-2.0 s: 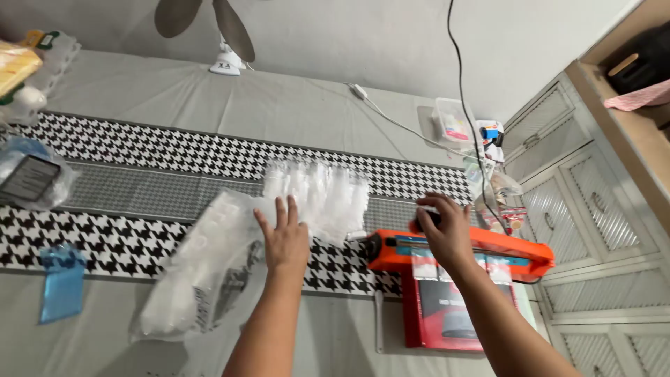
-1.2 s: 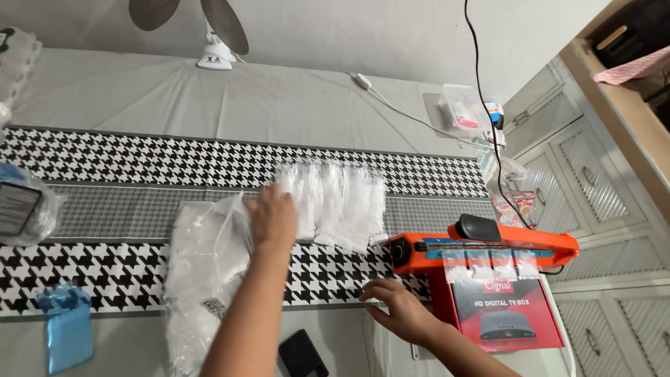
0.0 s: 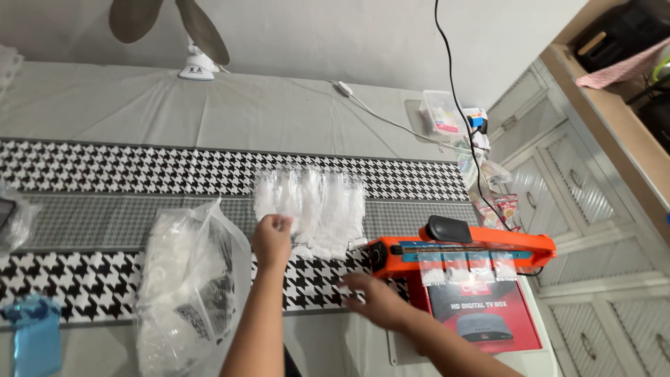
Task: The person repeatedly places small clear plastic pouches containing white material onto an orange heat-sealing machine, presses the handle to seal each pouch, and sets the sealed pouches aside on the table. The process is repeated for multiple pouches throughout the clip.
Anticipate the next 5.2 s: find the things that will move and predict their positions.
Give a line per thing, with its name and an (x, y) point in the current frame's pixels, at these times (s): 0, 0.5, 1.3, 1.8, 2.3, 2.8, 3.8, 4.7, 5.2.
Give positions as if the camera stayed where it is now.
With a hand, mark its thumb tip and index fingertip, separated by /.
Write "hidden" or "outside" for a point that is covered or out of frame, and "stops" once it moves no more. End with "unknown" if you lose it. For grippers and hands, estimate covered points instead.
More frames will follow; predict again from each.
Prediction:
bunch of small pouches of white powder: (467, 267) (467, 267) (467, 267) (467, 267) (467, 267) (465, 273) (484, 271) (495, 281) (467, 279)
small clear pouch of white powder: (281, 222) (411, 287) (452, 318) (460, 315) (488, 322) (490, 329) stops
left hand: (290, 220)/(284, 221) (397, 274)/(376, 237) (308, 253)/(286, 253) (328, 258)/(324, 258) (458, 319)/(448, 308) (424, 264)/(416, 276) (478, 263)/(468, 269) (503, 274)/(493, 279) (468, 275)/(453, 281)
right hand: (345, 304)/(340, 286) (404, 261)/(388, 257) (448, 303)/(442, 300) (463, 301)/(460, 304) (479, 298)/(477, 301) (483, 286)/(479, 286) (510, 273)/(505, 274) (508, 263)/(501, 266) (480, 275)/(465, 270)

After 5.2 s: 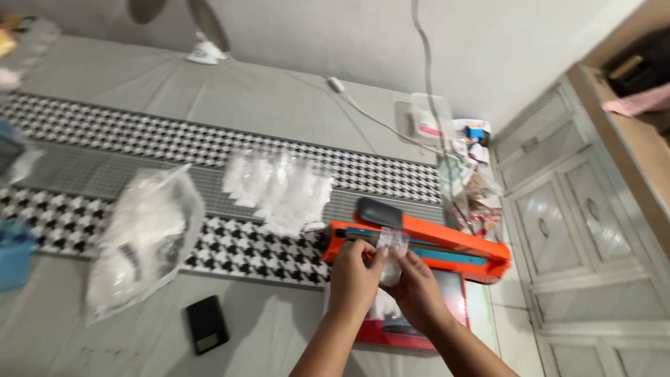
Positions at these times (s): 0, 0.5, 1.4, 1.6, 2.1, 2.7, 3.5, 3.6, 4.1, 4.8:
bunch of small pouches of white powder: (390, 258) (287, 267) hidden hidden hidden hidden hidden hidden hidden hidden
small clear pouch of white powder: (384, 307) (384, 307) (384, 307) (384, 307) (412, 299) (451, 297) (456, 269) (456, 271) (452, 268) (458, 267)
left hand: (386, 250)/(373, 256) (166, 260)/(162, 242) (272, 254)/(272, 240) (368, 283)/(365, 269) (400, 288)/(395, 280) (451, 281)/(441, 279) (433, 255)/(427, 259) (437, 259)/(431, 260) (436, 258)/(428, 259) (436, 259)/(425, 267)
right hand: (402, 255)/(389, 248) (282, 257)/(287, 261) (316, 237)/(307, 237) (388, 246)/(381, 245) (449, 282)/(440, 275) (449, 287)/(440, 288) (462, 305)/(454, 304) (462, 305)/(454, 306) (463, 301)/(452, 302) (467, 295)/(457, 296)

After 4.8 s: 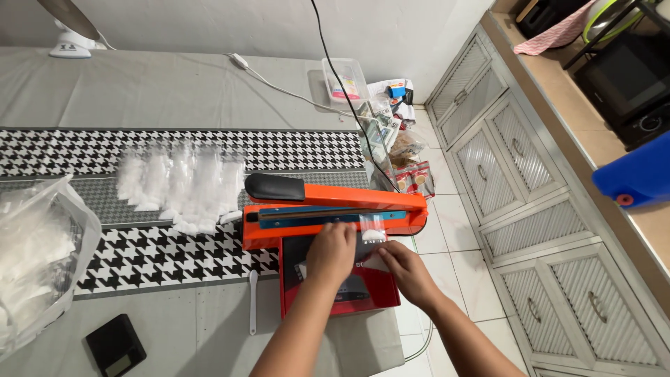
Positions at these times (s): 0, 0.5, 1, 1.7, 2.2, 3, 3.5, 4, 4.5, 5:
small clear pouch of white powder: hidden hidden hidden hidden hidden (321, 247) (321, 232) (320, 231) (314, 229) (314, 229)
small clear pouch of white powder: hidden hidden hidden hidden hidden (352, 245) (321, 268) (320, 266) (309, 252) (291, 231)
left hand: (348, 224)/(342, 235) (342, 228)/(339, 234) (335, 223)/(332, 230) (332, 228)/(321, 228) (332, 265)/(326, 261) (310, 238)/(307, 242) (310, 223)/(309, 229) (309, 223)/(307, 230) (303, 246)/(303, 247) (286, 232)/(285, 235)
right hand: (380, 252)/(374, 255) (371, 249)/(374, 238) (354, 267)/(353, 253) (354, 268)/(352, 253) (346, 265)/(351, 246) (365, 238)/(364, 242) (329, 260)/(329, 261) (329, 258)/(331, 260) (321, 246)/(321, 249) (294, 275)/(294, 255)

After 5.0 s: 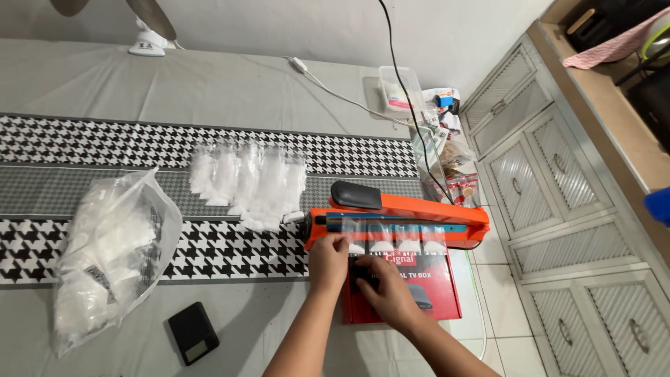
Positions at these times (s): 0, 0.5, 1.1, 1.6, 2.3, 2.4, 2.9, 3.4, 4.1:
left hand: (347, 239)/(344, 241) (341, 234)/(340, 238) (326, 215)/(317, 217) (394, 183)/(378, 171) (385, 202)/(370, 195) (384, 203)/(370, 196) (380, 204)/(368, 198) stops
right hand: (360, 283)/(359, 263) (359, 281)/(360, 261) (387, 239)/(382, 231) (355, 215)/(357, 190) (351, 216)/(353, 193) (353, 216)/(355, 196) (354, 217)/(356, 201) stops

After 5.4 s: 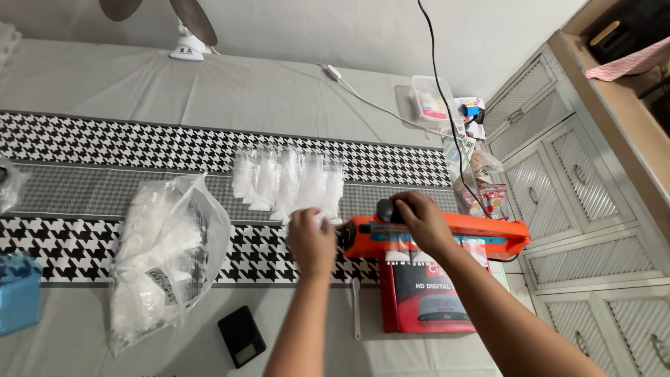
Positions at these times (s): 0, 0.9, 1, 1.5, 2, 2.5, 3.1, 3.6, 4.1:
handful of small pouches of white powder: hidden hidden hidden (371, 246) (431, 240) (445, 245) (433, 305) (431, 305) (445, 312)
left hand: (326, 217)/(318, 213) (312, 204)/(313, 208) (312, 200)/(314, 206) (382, 230)/(381, 213) (416, 237)/(408, 239) (435, 244)/(427, 243) (422, 293)/(415, 288) (388, 256)/(372, 253) (395, 239)/(389, 247)
right hand: (399, 203)/(395, 201) (384, 273)/(380, 270) (380, 270)/(377, 267) (380, 241)/(369, 236) (429, 238)/(420, 241) (447, 239)/(437, 244) (434, 285)/(434, 287) (442, 284)/(445, 280) (444, 278)/(445, 277)

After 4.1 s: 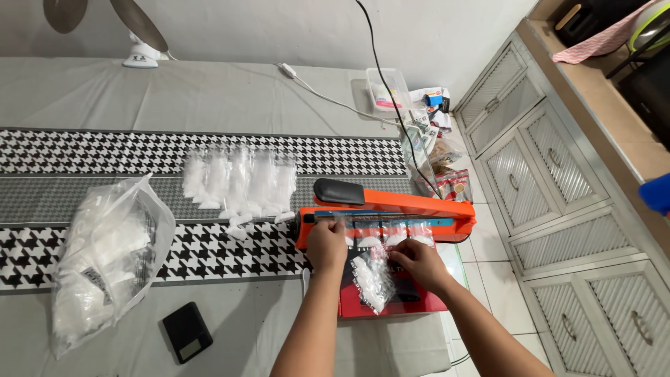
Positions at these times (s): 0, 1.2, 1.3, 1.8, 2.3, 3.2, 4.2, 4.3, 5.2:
large clear zip bag of pouches: (109, 262) (109, 262) (109, 262) (109, 262) (109, 262) (124, 254) (119, 251) stops
small clear pouch of white powder: (421, 234) (420, 233) (419, 233) (420, 229) (346, 236) (155, 261) hidden hidden hidden
handful of small pouches of white powder: (373, 281) (373, 281) (373, 281) (373, 281) (373, 281) (373, 281) (387, 284) (390, 284) (412, 243)
left hand: (342, 220)/(338, 229) (387, 227)/(378, 230) (389, 225)/(381, 228) (404, 231)/(391, 234) (338, 227)/(332, 237) (117, 303)/(96, 273) (389, 287)/(375, 254) (390, 279)/(373, 248) (404, 238)/(398, 237)
right hand: (392, 255)/(395, 255) (428, 240)/(425, 240) (434, 238)/(431, 238) (430, 224)/(426, 227) (362, 228)/(350, 227) (177, 248)/(169, 245) (392, 228)/(385, 224) (405, 229)/(398, 225) (421, 241)/(412, 241)

